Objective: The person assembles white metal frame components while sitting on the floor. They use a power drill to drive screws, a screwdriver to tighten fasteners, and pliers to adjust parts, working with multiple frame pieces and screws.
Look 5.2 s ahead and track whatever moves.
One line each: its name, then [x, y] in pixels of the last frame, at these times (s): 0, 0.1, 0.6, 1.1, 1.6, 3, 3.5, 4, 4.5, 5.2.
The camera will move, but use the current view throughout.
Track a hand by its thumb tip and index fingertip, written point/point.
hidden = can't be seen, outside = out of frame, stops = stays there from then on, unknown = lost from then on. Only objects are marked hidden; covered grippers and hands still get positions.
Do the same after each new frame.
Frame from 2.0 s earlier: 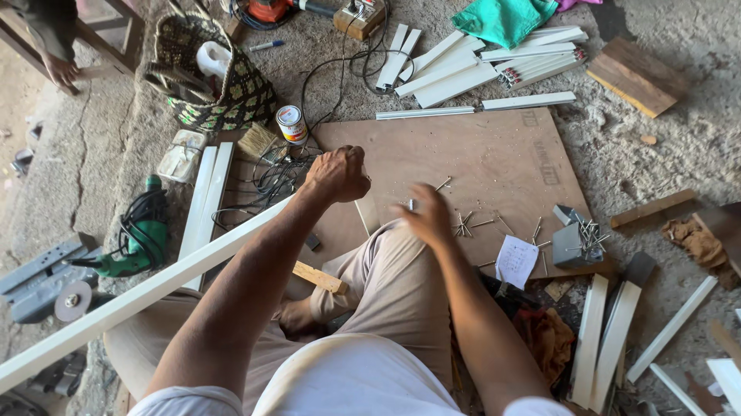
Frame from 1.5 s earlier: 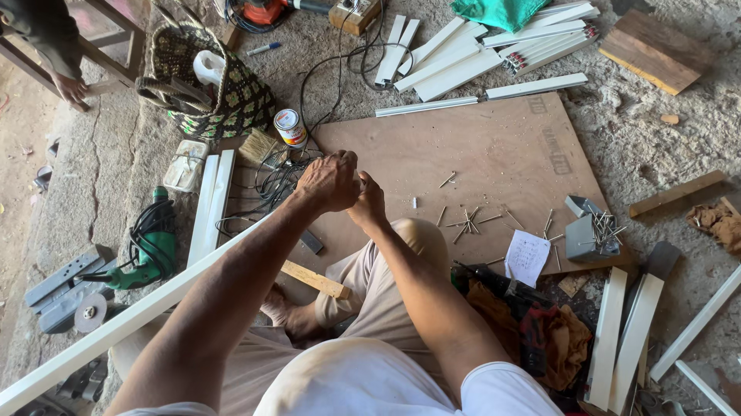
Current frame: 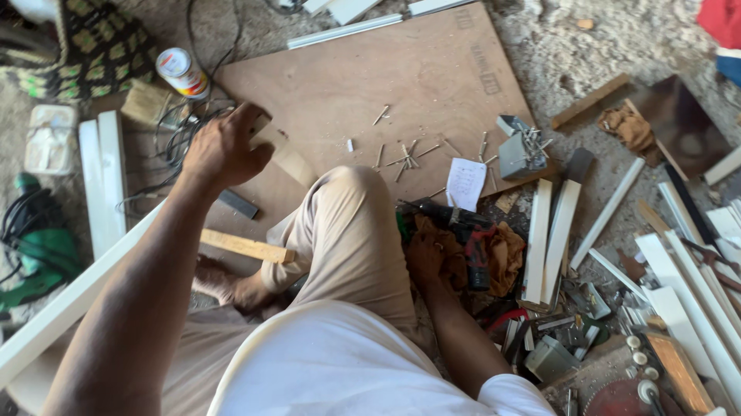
long white L-shaped metal frame: [87, 289] [84, 292] [57, 321] [77, 302] [65, 305] [57, 317] [54, 313] [74, 298] [201, 201] [71, 311]
wooden stick: [245, 246] [245, 246] [245, 246] [256, 247] [396, 144] [341, 160] [333, 169] [407, 175] [410, 266] hidden
left hand: [266, 148]/[259, 116] [267, 147]/[261, 114] [271, 143]/[271, 104] [269, 146]/[269, 106] [283, 134]/[272, 120] [276, 141]/[264, 119] [275, 141]/[266, 128] [279, 138]/[265, 118] [257, 148]/[255, 104] [272, 147]/[276, 99]
right hand: [405, 243]/[418, 231] [412, 241]/[419, 234] [321, 222]/[313, 209] [297, 251]/[302, 239] [427, 213]/[431, 180] [376, 212]/[382, 180] [372, 218]/[376, 186] [414, 226]/[426, 200] [417, 288]/[421, 268] [391, 222]/[403, 210]

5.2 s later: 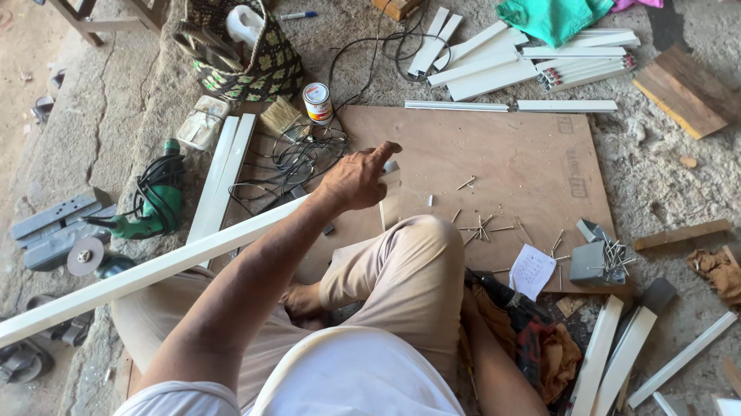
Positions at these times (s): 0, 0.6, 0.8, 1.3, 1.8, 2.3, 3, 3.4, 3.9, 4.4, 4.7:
long white L-shaped metal frame: [179, 259] [183, 258] [188, 255] [184, 258] [187, 257] [178, 261] [125, 283] [126, 282] [123, 283] [140, 274] [172, 264]
green-handled screwdriver with yellow shaft: hidden [506, 207] [510, 104] [454, 50] [433, 57] [395, 104] [384, 71] [375, 78] [380, 93] [549, 219] hidden
left hand: [376, 184]/[394, 147] [390, 154]/[392, 146] [393, 156]/[398, 148] [399, 167]/[401, 157] [400, 169]/[402, 161] [399, 186]/[391, 167] [397, 182]/[390, 172] [396, 181]/[387, 171] [396, 183]/[388, 172] [400, 176]/[394, 156] [390, 179]/[404, 147]
right hand: [442, 285]/[456, 278] [497, 192]/[519, 163] [516, 73]/[553, 31] [461, 9]/outside [436, 26]/outside outside/[438, 28] outside outside outside [554, 129]/[543, 151] [475, 256]/[477, 270]

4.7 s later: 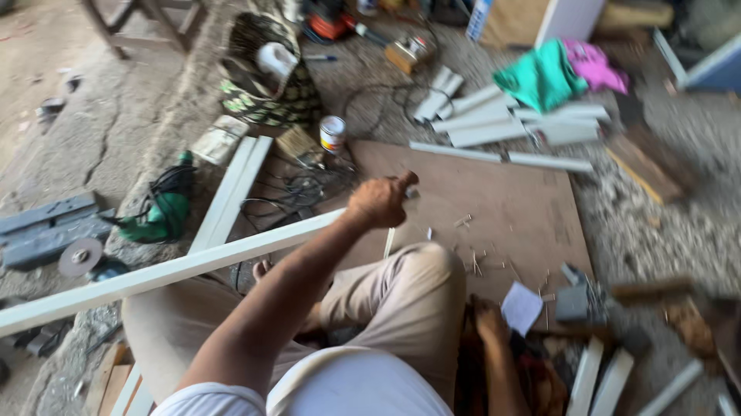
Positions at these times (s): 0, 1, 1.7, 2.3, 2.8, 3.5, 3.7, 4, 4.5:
long white L-shaped metal frame: [185, 267] [195, 256] [266, 226] [428, 193] [379, 205] [342, 202] [335, 211] [349, 211] [343, 228]
left hand: [398, 208]/[412, 180] [187, 273]/[174, 247] [347, 223]/[351, 185] [212, 229]/[214, 208] [239, 244]/[241, 211] [322, 216]/[320, 186] [332, 216]/[328, 189] [334, 213]/[331, 189] [318, 245]/[323, 216]
right hand: [465, 287]/[466, 301] [420, 263]/[423, 257] [395, 191]/[359, 201] [513, 177]/[473, 184] [465, 177]/[452, 189] [475, 175]/[468, 188] [470, 184]/[465, 197] [473, 191]/[476, 209] [411, 157]/[429, 138]

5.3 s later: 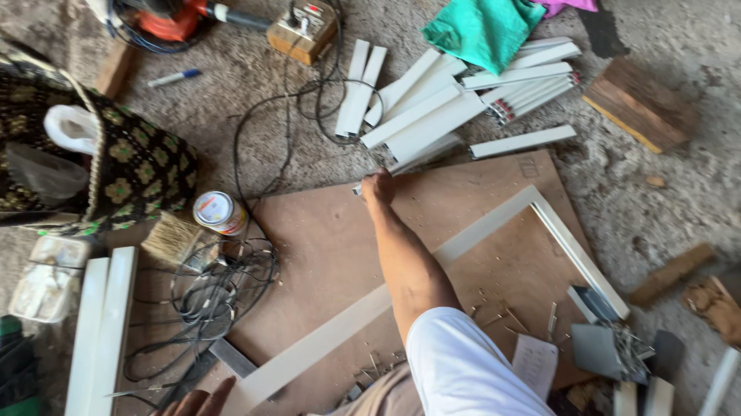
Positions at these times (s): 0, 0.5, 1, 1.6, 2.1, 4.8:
long white L-shaped metal frame: [289, 363] [280, 358] [264, 381] [264, 375] [280, 390] hidden
short white metal frame piece: [411, 162] [426, 188] [478, 277] outside [403, 374] outside
left hand: [225, 410]/[229, 374] [240, 415]/[236, 360] outside/[243, 371] [260, 406]/[249, 367] [277, 413]/[269, 374] unknown
right hand: [361, 164]/[373, 163] [424, 259]/[410, 237] [498, 349]/[441, 343] outside outside outside

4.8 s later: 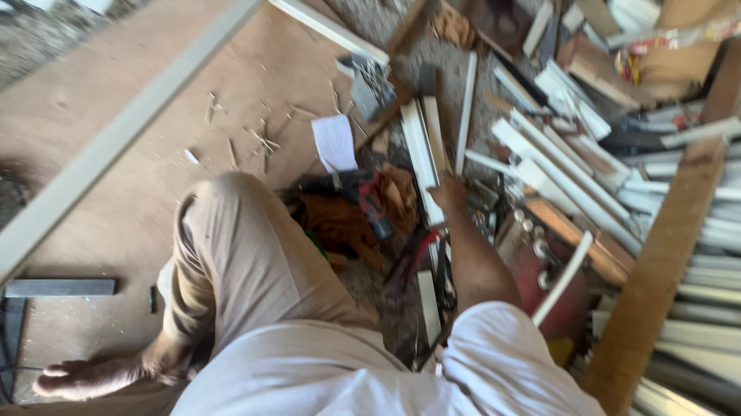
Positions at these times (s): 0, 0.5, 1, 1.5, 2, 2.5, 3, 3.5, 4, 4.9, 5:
long white L-shaped metal frame: hidden hidden hidden [33, 229] [19, 234] [30, 226] [13, 167] [4, 46] [3, 32] [80, 21] [86, 26]
short white metal frame piece: [421, 162] [421, 160] [423, 160] [321, 123] [46, 242] [1, 273] outside outside outside outside outside
right hand: [420, 185]/[436, 165] [419, 186]/[434, 172] [423, 179]/[435, 169] [348, 174]/[338, 169] [135, 269]/[123, 256] [32, 197]/[52, 222] outside outside outside outside outside

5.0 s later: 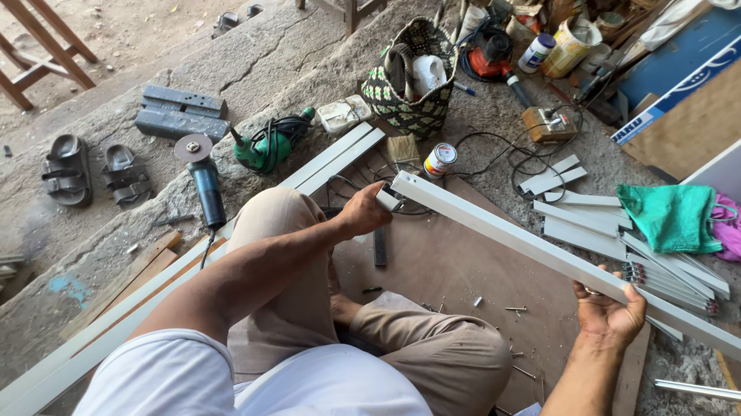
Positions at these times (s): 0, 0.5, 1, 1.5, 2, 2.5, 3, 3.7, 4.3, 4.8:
long white L-shaped metal frame: [585, 273] [564, 270] [566, 272] [568, 291] [550, 321] [551, 300] [561, 296] [549, 291] [545, 291] [542, 288]
short white metal frame piece: [388, 200] [378, 203] [360, 226] [357, 235] [349, 246] [350, 243] [369, 217] [366, 222] stops
left hand: [391, 216]/[395, 190] [394, 214]/[393, 189] [386, 206]/[388, 189] [380, 219]/[377, 207] [378, 230]/[378, 214] [382, 238]/[390, 225] [391, 223]/[397, 207] [387, 225]/[395, 214] [386, 230]/[391, 214] [386, 232]/[391, 217]
right hand: [633, 281]/[623, 272] [601, 272]/[598, 265] [603, 274]/[609, 273] [599, 295]/[594, 285] [417, 249]/[423, 221] [412, 250]/[411, 220] [417, 238]/[416, 210] [414, 241]/[414, 212] stops

